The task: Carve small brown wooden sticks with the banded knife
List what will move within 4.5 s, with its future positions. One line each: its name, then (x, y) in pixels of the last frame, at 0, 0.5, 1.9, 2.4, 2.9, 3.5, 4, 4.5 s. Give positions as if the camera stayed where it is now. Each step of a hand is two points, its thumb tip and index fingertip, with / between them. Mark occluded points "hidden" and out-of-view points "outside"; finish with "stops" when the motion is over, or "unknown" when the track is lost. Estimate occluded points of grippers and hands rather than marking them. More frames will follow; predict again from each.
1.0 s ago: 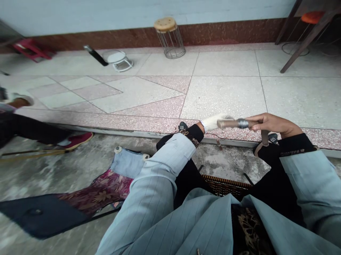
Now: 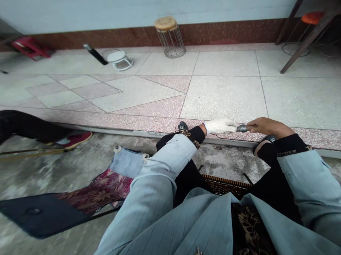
bent wooden-handled tool with metal wire band (banded knife): (242, 128) (258, 97) (255, 99) (244, 123) (248, 110) (245, 115) (242, 134) (256, 99)
left hand: (237, 131)/(234, 134) (236, 118)/(234, 125) (238, 123)/(235, 130) (241, 129)/(238, 134) (236, 123)/(235, 130) (240, 130)/(237, 136) (237, 128)/(235, 132) (241, 129)/(237, 134)
right hand: (249, 132)/(245, 130) (260, 107)/(259, 107) (257, 108)/(256, 109) (251, 128)/(248, 126) (253, 119)/(247, 116) (252, 121)/(249, 118) (253, 139)/(241, 134) (257, 108)/(254, 104)

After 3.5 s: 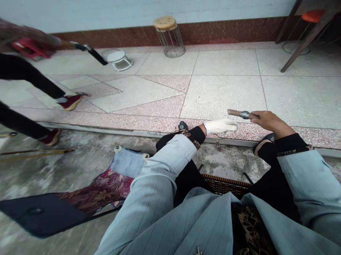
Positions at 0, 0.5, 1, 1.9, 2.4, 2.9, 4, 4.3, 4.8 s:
bent wooden-handled tool with metal wire band (banded knife): (245, 115) (243, 133) (256, 98) (254, 98) (241, 136) (256, 99) (241, 132) (254, 98) (243, 123)
small reddish-brown wooden stick: (218, 145) (218, 143) (219, 141) (217, 138) (219, 148) (218, 135) (221, 139) (221, 140) (223, 140)
left hand: (241, 130)/(238, 135) (237, 128)/(235, 131) (241, 128)/(238, 133) (237, 122)/(234, 128) (237, 134)/(232, 136) (237, 121)/(234, 129) (237, 126)/(235, 130) (237, 124)/(235, 130) (239, 128)/(235, 133)
right hand: (252, 121)/(249, 117) (253, 138)/(241, 133) (257, 108)/(255, 104) (256, 108)/(252, 106) (249, 139)/(244, 138) (260, 109)/(256, 109) (251, 137)/(241, 133) (255, 108)/(255, 108) (250, 128)/(247, 126)

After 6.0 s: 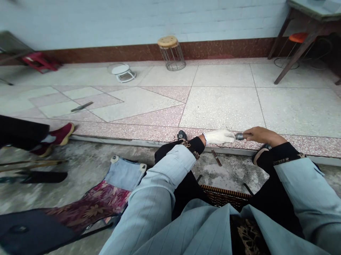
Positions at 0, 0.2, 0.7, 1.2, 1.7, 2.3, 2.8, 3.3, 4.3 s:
bent wooden-handled tool with metal wire band (banded knife): (240, 136) (238, 150) (251, 107) (240, 144) (246, 111) (240, 147) (244, 113) (238, 147) (238, 142)
small reddish-brown wooden stick: (218, 160) (219, 162) (222, 154) (216, 159) (221, 146) (216, 159) (219, 147) (217, 159) (211, 142)
right hand: (246, 140)/(243, 139) (248, 151)/(239, 149) (252, 116)/(250, 116) (248, 144)/(244, 141) (249, 120)/(246, 118) (250, 147)/(243, 146) (246, 122)/(243, 119) (250, 150)/(240, 147) (247, 146)/(239, 142)

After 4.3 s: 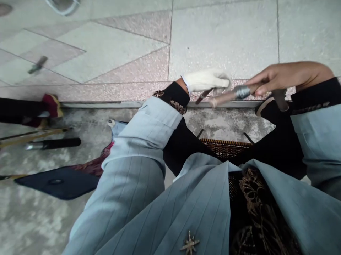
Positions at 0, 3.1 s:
bent wooden-handled tool with metal wire band (banded knife): (242, 92) (243, 61)
small reddish-brown wooden stick: (205, 94) (218, 88)
left hand: (230, 88)/(229, 91) (233, 71)/(231, 83)
right hand: (255, 96)/(243, 93) (254, 78)/(247, 74)

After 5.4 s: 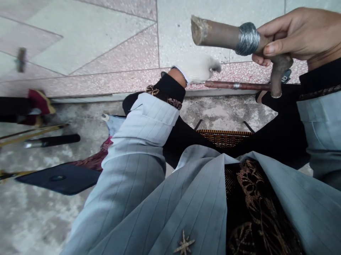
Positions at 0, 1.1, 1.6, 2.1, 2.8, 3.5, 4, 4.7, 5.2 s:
bent wooden-handled tool with metal wire band (banded knife): (248, 39) (247, 90) (243, 33) (243, 32) (238, 83) (227, 78) outside outside outside
small reddish-brown wooden stick: (236, 86) (227, 91) (205, 104) (225, 90) (209, 87) (194, 84) (217, 76) (220, 66) (217, 90)
left hand: (211, 75)/(220, 74) (225, 55)/(224, 67) (243, 70)/(231, 81) (232, 46)/(233, 57) unknown
right hand: (260, 58)/(248, 55) (259, 89)/(249, 85) (251, 47)/(249, 42) (250, 45)/(248, 46) (259, 85)/(242, 83) (240, 77)/(235, 78) outside/(246, 12) outside (242, 18)/(233, 19)

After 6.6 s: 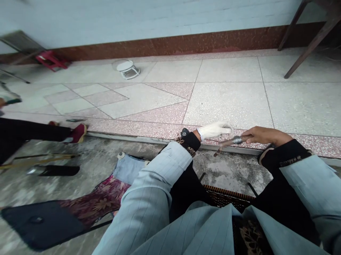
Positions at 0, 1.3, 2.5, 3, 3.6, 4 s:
bent wooden-handled tool with metal wire band (banded knife): (237, 140) (240, 123) (244, 116) (241, 130) (251, 104) (242, 123)
small reddish-brown wooden stick: (218, 151) (212, 150) (228, 142) (217, 146) (220, 145) (223, 154)
left hand: (234, 133)/(232, 136) (234, 131)/(231, 135) (237, 137)/(233, 141) (235, 130)/(233, 135) (232, 136)/(230, 139) (238, 141)/(237, 147)
right hand: (245, 142)/(242, 140) (248, 132)/(240, 128) (249, 124)/(247, 120) (250, 138)/(239, 134) (253, 114)/(253, 115) (249, 128)/(247, 124)

